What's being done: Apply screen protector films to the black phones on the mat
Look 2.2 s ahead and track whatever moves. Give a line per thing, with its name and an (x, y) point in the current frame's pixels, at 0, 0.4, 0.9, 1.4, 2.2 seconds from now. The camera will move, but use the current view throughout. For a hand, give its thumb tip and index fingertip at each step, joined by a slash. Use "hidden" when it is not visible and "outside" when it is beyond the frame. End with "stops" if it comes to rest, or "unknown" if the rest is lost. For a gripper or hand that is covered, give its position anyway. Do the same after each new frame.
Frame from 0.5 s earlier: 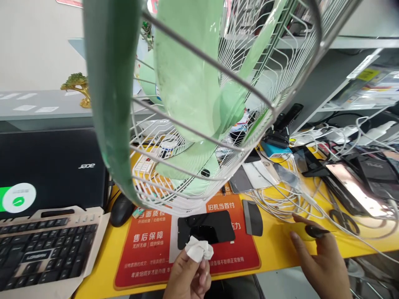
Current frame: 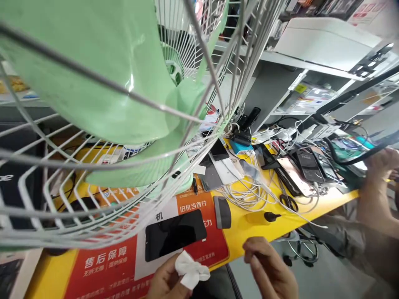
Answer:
white cleaning wipe: (177, 269) (189, 278) (181, 229) (149, 242) (164, 235)
right hand: (252, 257)/(248, 251) (201, 263)/(197, 273) (196, 236)/(184, 231) (165, 240)/(158, 247) (180, 232)/(177, 243)

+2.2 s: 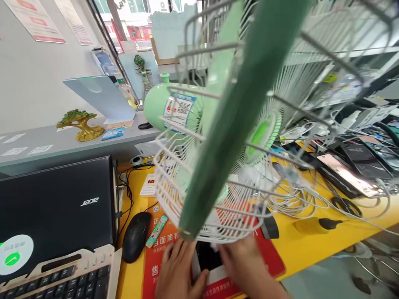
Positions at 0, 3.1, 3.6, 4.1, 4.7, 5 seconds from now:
white cleaning wipe: (215, 246) (331, 218) (331, 218) (331, 218) hidden hidden
clear screen protector film: hidden (256, 187) (248, 187) (234, 239) (215, 250) (215, 251)
right hand: (227, 243)/(226, 254) (266, 217)/(260, 199) (253, 203)/(246, 192) (258, 243)/(244, 223) (241, 262)/(216, 242) (241, 262)/(215, 239)

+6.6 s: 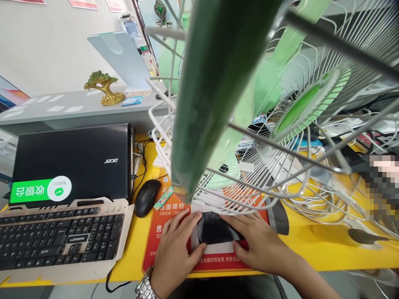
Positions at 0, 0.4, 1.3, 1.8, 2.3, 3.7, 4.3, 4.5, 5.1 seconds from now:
right hand: (241, 242)/(219, 215) (240, 243)/(219, 215) (239, 242)/(220, 217) (239, 242)/(221, 219) (248, 235)/(239, 204) (250, 235)/(239, 209) stops

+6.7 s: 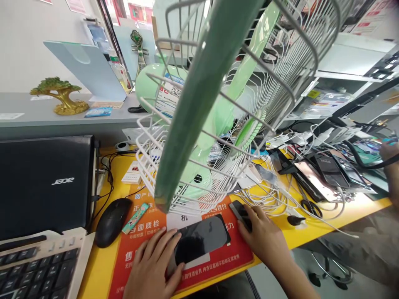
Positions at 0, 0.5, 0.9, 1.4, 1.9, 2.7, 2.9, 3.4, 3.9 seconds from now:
gray and black squeegee: (241, 214) (227, 224) (192, 229) (180, 237) (215, 228) (180, 247) (198, 235) (181, 242) (197, 228)
right hand: (242, 219)/(244, 206) (230, 219)/(236, 230) (198, 229)/(200, 239) (186, 235)/(189, 246) (217, 225)/(222, 239) (188, 247)/(189, 257) (203, 235)/(207, 247) (185, 242)/(188, 249) (199, 231)/(201, 243)

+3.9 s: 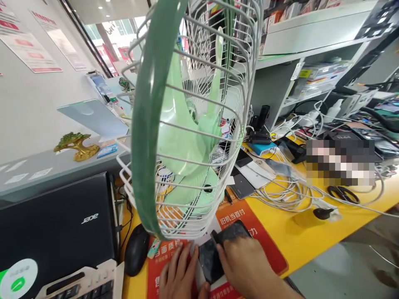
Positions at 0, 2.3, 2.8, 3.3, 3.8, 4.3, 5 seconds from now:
gray and black squeegee: (218, 243) (254, 235) (247, 239) (246, 237) (236, 253) (234, 250) (229, 248)
right hand: (221, 245)/(227, 257) (250, 231)/(258, 246) (249, 237)/(258, 251) (246, 239)/(256, 251) (234, 240)/(241, 247) (231, 241)/(239, 245) (227, 244)/(236, 249)

